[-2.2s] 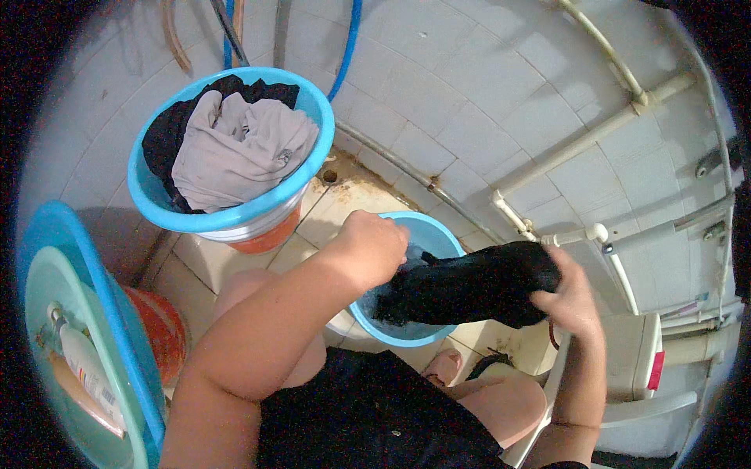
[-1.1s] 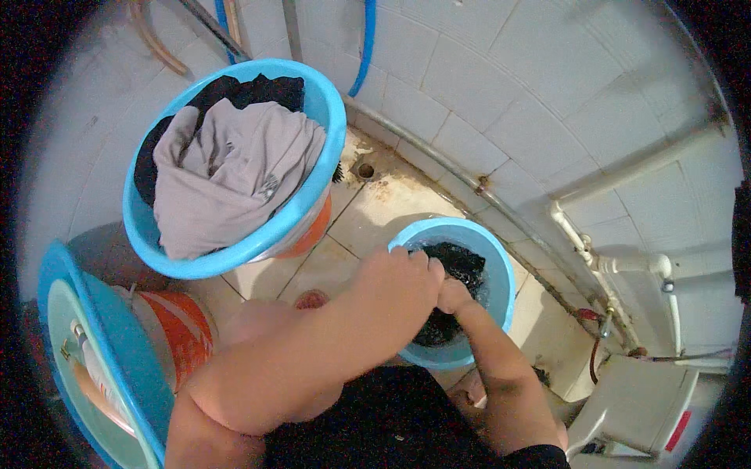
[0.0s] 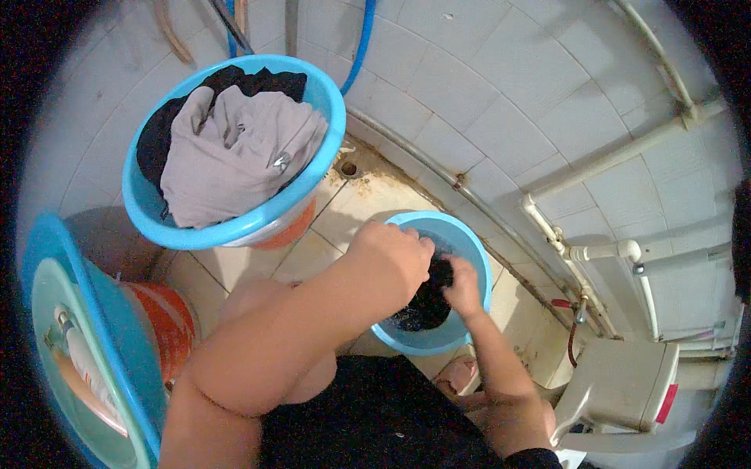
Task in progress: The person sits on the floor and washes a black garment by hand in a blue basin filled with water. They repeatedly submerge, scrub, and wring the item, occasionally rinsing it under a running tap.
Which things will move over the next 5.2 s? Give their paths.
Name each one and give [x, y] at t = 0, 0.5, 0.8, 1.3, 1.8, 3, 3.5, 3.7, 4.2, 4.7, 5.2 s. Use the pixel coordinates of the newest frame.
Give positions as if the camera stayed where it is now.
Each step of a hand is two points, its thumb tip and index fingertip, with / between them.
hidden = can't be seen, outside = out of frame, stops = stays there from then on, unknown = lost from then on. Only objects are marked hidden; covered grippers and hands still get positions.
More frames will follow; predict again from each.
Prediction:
black garment: [427, 295] [410, 277] [424, 280] [498, 299] [444, 292] [428, 297] [513, 308] [494, 305] [433, 282] [429, 274] [494, 295]
left hand: [422, 277]/[414, 252] [405, 277]/[414, 248] [409, 289]/[411, 255] [424, 275]/[414, 256] [420, 274]/[407, 252] [417, 282]/[411, 257] [424, 275]/[414, 254] [421, 273]/[411, 252] [415, 270]/[407, 247] [414, 290]/[413, 258] [419, 270]/[411, 249]
right hand: [448, 287]/[446, 257] [412, 289]/[410, 269] [438, 286]/[436, 267] [571, 304]/[574, 266] [485, 292]/[494, 246] [446, 288]/[449, 282] [577, 330]/[601, 279] [554, 316]/[570, 272] [421, 311]/[414, 284] [419, 297]/[415, 275] [557, 303]/[582, 258]

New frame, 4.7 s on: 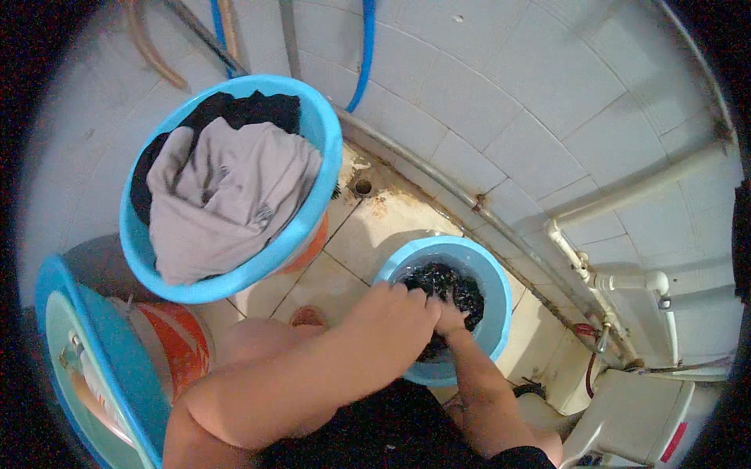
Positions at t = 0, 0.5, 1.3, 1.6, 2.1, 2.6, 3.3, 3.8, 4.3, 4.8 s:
black garment: [448, 295] [510, 340] [443, 311] [440, 303] [445, 311] [550, 368] [449, 308] [446, 294] [518, 330] [495, 324]
left hand: [422, 336]/[422, 301] [429, 313]/[422, 289] [426, 322]/[425, 290] [392, 310]/[401, 281] [419, 322]/[414, 294] [436, 302]/[427, 281] [421, 310]/[417, 285] [420, 324]/[419, 296] [424, 303]/[415, 283] [423, 310]/[416, 288]
right hand: [437, 318]/[434, 296] [577, 350]/[609, 303] [437, 314]/[441, 280] [414, 309]/[413, 296] [451, 330]/[441, 309] [635, 380]/[662, 349] [428, 329]/[419, 298] [426, 303]/[427, 298] [593, 345]/[616, 305] [553, 329]/[574, 282]

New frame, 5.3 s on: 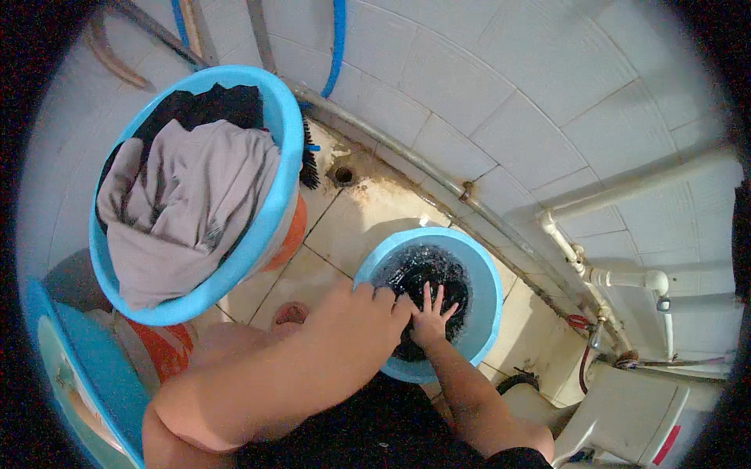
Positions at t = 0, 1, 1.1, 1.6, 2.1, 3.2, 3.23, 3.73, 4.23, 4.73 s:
black garment: [427, 293] [542, 366] [557, 381] [442, 311] [430, 299] [577, 366] [586, 371] [459, 332] [436, 296] [434, 302]
left hand: [389, 341]/[393, 307] [413, 319]/[404, 293] [411, 320]/[402, 294] [408, 322]/[401, 296] [382, 343]/[388, 301] [394, 296]/[385, 270] [394, 295]/[386, 271] [397, 313]/[385, 284] [386, 326]/[387, 290] [398, 326]/[391, 295]
right hand: [420, 318]/[407, 296] [633, 384]/[670, 337] [663, 411]/[700, 350] [479, 315]/[488, 275] [407, 306]/[398, 288] unknown

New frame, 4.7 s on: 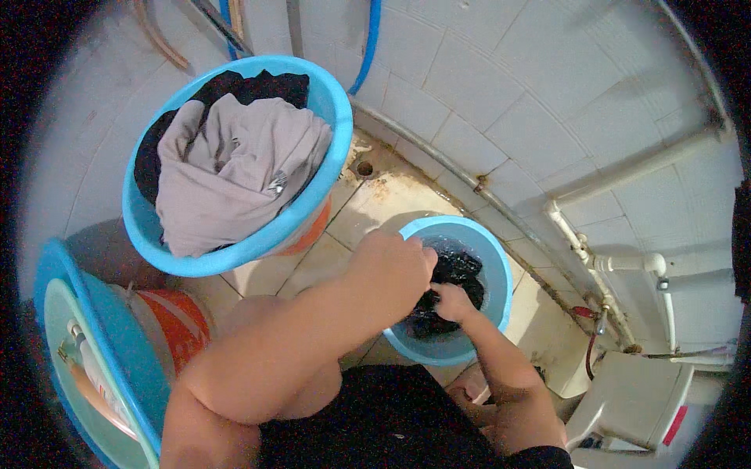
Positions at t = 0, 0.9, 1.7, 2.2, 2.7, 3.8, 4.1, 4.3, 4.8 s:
black garment: [447, 287] [505, 324] [437, 287] [436, 311] [518, 355] [429, 280] [434, 288] [447, 294] [589, 341]
left hand: [424, 290]/[418, 262] [422, 273]/[412, 249] [426, 300]/[428, 268] [430, 290]/[424, 267] [435, 279]/[428, 257] [422, 293]/[425, 260] [424, 293]/[419, 267] [430, 286]/[423, 262] [454, 322]/[484, 244]
right hand: [437, 304]/[431, 288] [575, 337]/[589, 297] [436, 295]/[440, 280] [451, 334]/[465, 306] [596, 384]/[616, 350] [432, 281]/[429, 262] [439, 282]/[441, 263] [467, 293]/[468, 282] [655, 359]/[671, 322]

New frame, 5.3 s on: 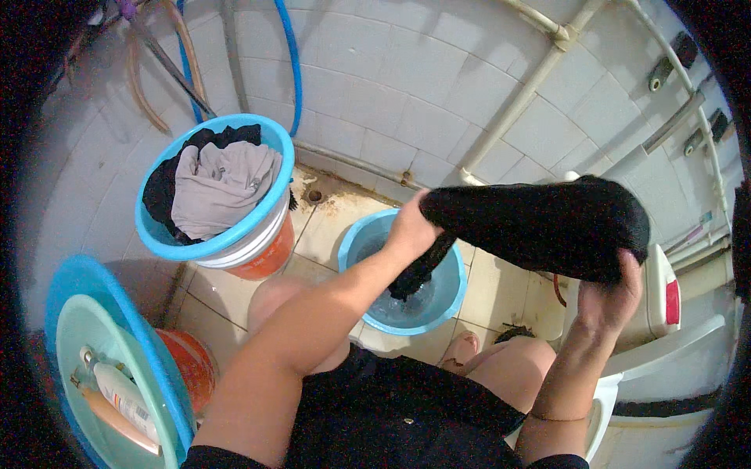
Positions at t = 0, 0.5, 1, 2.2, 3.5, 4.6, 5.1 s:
black garment: [522, 226] [458, 210] [463, 215] [473, 210] [471, 217] [439, 233] [451, 256]
left hand: [447, 215]/[440, 196] [465, 189]/[459, 146] [476, 180]/[475, 159] [444, 172]/[451, 166] [456, 156]/[464, 146] [426, 197]/[453, 215] [458, 264]/[458, 252]
right hand: [618, 252]/[618, 219] [449, 262]/[483, 208] [467, 219]/[468, 201] [496, 248]/[485, 216] [492, 218]/[472, 199] [498, 197]/[467, 197] [484, 194]/[482, 194]

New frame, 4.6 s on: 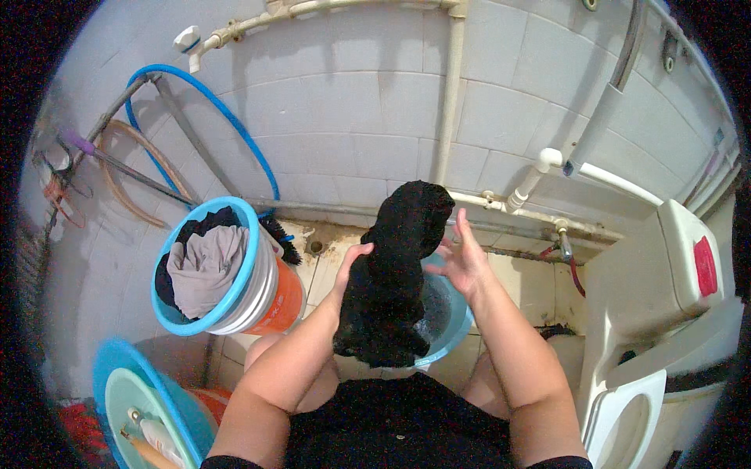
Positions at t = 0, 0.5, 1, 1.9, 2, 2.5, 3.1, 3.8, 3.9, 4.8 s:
black garment: [393, 272] [422, 287] [427, 289] [409, 287] [414, 290] [415, 301] [372, 218] [370, 202] [396, 229] [438, 246]
left hand: [368, 241]/[407, 248] [425, 296]/[432, 281] [429, 284]/[414, 253] [401, 270]/[438, 284] [419, 294]/[440, 287] [432, 300]/[427, 274] [358, 201]/[383, 195] [402, 232]/[370, 204] [420, 257]/[410, 226] [369, 262]/[424, 284]
right hand: [460, 211]/[435, 217] [443, 212]/[447, 210] [448, 216]/[461, 217] [459, 217]/[442, 205] [448, 227]/[441, 214] [412, 253]/[425, 226] [458, 227]/[435, 230] [482, 221]/[418, 218] [478, 222]/[418, 225] [462, 231]/[461, 214]

